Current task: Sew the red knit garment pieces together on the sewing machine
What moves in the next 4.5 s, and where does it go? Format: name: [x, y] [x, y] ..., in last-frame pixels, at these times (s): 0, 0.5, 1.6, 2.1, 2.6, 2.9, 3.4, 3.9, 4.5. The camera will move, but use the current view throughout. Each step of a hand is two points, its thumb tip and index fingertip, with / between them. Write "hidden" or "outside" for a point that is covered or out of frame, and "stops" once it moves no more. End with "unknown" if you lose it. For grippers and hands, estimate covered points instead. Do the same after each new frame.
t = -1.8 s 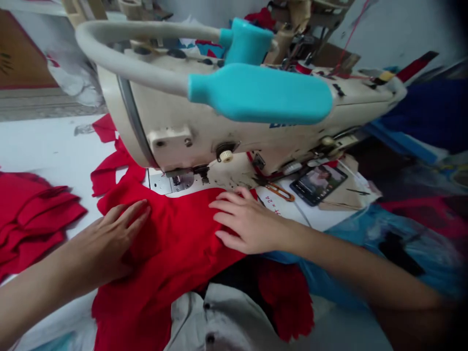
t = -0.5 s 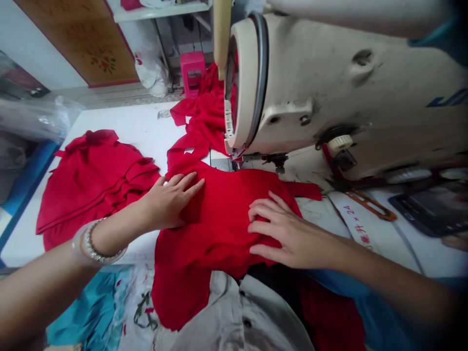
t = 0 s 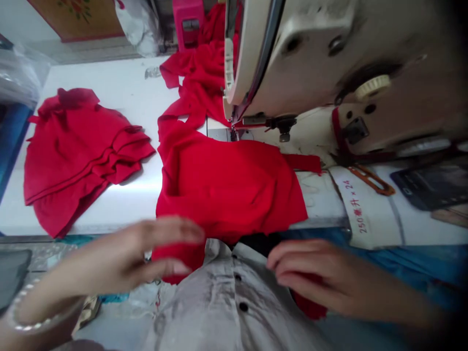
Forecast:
red knit garment panel: [228, 187] [228, 187] [228, 187] [228, 187] [228, 187] [228, 187] [228, 187] [220, 204] [224, 200]
small red fabric piece: hidden hidden [231, 289] [230, 281] [235, 266] [240, 269] [99, 317] [203, 170] [205, 165]
right hand: [267, 258]/[265, 263] [234, 234]/[232, 231] [233, 303]/[234, 299] [249, 305]/[252, 275] [254, 260]/[256, 260] [259, 252]/[264, 257] outside [234, 187]/[223, 187] [231, 188]/[220, 190]

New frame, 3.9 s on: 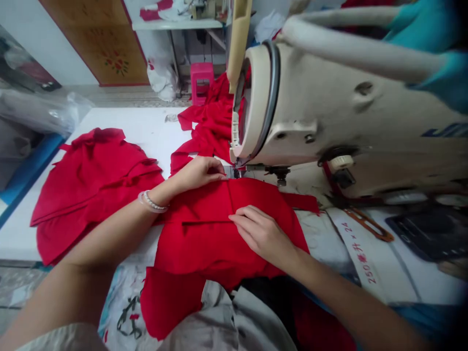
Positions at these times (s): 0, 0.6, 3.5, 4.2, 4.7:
red knit garment panel: [223, 239] [227, 235] [245, 215] [238, 214] [240, 207]
left hand: [226, 179]/[223, 179] [208, 221]/[219, 218] [234, 203]/[238, 196] [225, 202]/[232, 197] [185, 205]/[190, 205]
right hand: [238, 222]/[227, 222] [235, 224]/[224, 225] [253, 182]/[250, 175] [249, 198]/[239, 194] [289, 207]/[251, 195]

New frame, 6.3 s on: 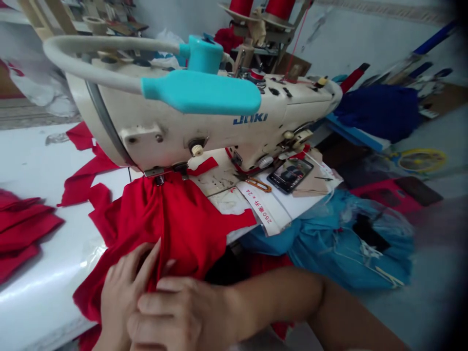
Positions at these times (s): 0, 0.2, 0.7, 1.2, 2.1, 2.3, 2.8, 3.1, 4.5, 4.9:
red knit garment panel: [172, 229] [158, 241] [167, 232] [164, 229] [170, 223] [170, 222] [167, 214] [170, 223] [163, 226] [157, 222]
right hand: [130, 346]/[141, 324] [175, 269]/[173, 245] [183, 281]/[178, 267] [194, 278]/[185, 273] [174, 202]/[161, 195] [172, 199]/[158, 193] [204, 213]/[201, 219] [181, 321]/[189, 298] [173, 311]/[163, 280] [171, 288]/[167, 267]

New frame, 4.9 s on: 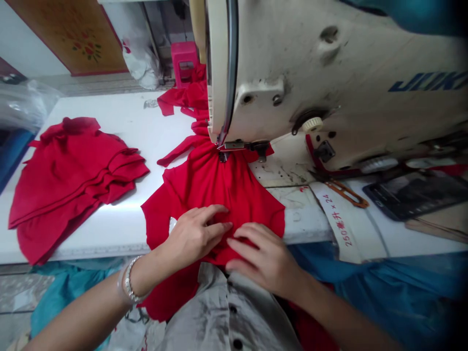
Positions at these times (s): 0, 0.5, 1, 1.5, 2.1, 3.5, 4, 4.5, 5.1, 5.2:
red knit garment panel: [219, 195] [219, 194] [221, 192] [217, 187] [219, 185] [220, 177] [193, 118] [189, 122] stops
red knit garment panel: [72, 171] [72, 171] [72, 171] [72, 171] [72, 171] [72, 171] [72, 171] [79, 165] [187, 216] [185, 215]
left hand: [225, 231]/[230, 226] [221, 225]/[229, 224] [218, 199]/[225, 196] [212, 174]/[223, 170] [210, 178]/[205, 183] [209, 171]/[213, 166] [191, 124]/[196, 115] [42, 107]/[67, 128] [168, 158]/[166, 145] [163, 149]/[160, 137]
right hand: [224, 259]/[222, 239] [239, 190]/[223, 178] [232, 180]/[228, 165] [226, 197]/[222, 184] [239, 172]/[238, 173] unknown

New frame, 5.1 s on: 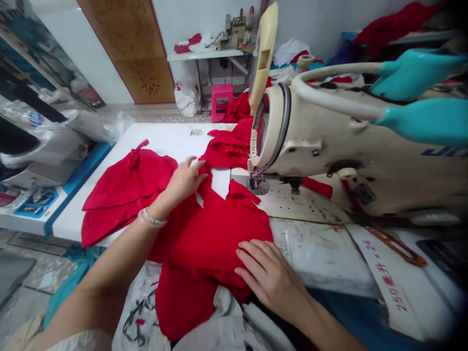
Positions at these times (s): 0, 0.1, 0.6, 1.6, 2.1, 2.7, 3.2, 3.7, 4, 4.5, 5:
red knit garment panel: [212, 232] [211, 231] [215, 224] [211, 227] [215, 233] [225, 241] [221, 222] [207, 220] [208, 222] [206, 220] [205, 217]
orange thread snips: [396, 246] [396, 246] [396, 246] [396, 246] [396, 246] [396, 246] [396, 246] [396, 246] [383, 241] [359, 232] [334, 224]
left hand: [206, 177]/[206, 166] [204, 169]/[203, 159] [228, 233]/[230, 234] [231, 151]/[226, 142] [232, 287]/[241, 276] [206, 234]/[205, 217] [234, 255]/[240, 215] [229, 234]/[233, 236] [231, 236]/[231, 229] [229, 232]/[232, 230] [224, 222]/[226, 227]
right hand: [241, 266]/[236, 254] [242, 263]/[237, 253] [244, 242]/[227, 222] [251, 227]/[228, 209] [286, 249]/[278, 238] [247, 267]/[242, 263] [291, 260]/[283, 262] [249, 275]/[229, 269] [345, 232]/[343, 222] [361, 227]/[360, 228] [325, 229]/[314, 219]

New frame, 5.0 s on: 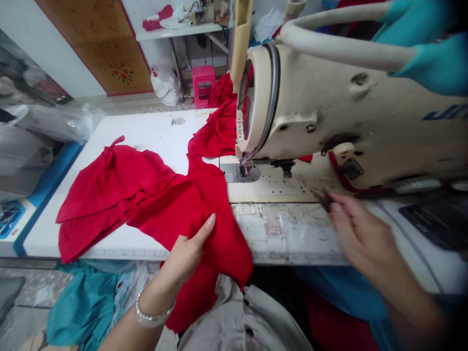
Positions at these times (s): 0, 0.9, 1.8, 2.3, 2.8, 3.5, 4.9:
orange thread snips: [325, 202] [242, 226] [246, 229] [245, 234] [242, 233] [246, 232] [236, 239]
left hand: [216, 216]/[219, 220] [228, 229]/[226, 233] [233, 230]/[231, 244] [238, 235]/[234, 250] [230, 233]/[228, 242] [231, 233]/[231, 242] [230, 242]/[236, 253]
right hand: [318, 209]/[306, 200] [235, 237]/[245, 231] [242, 235]/[253, 236] [240, 244]/[253, 239] [241, 241]/[254, 243] [241, 242]/[254, 245] [237, 241]/[251, 252]

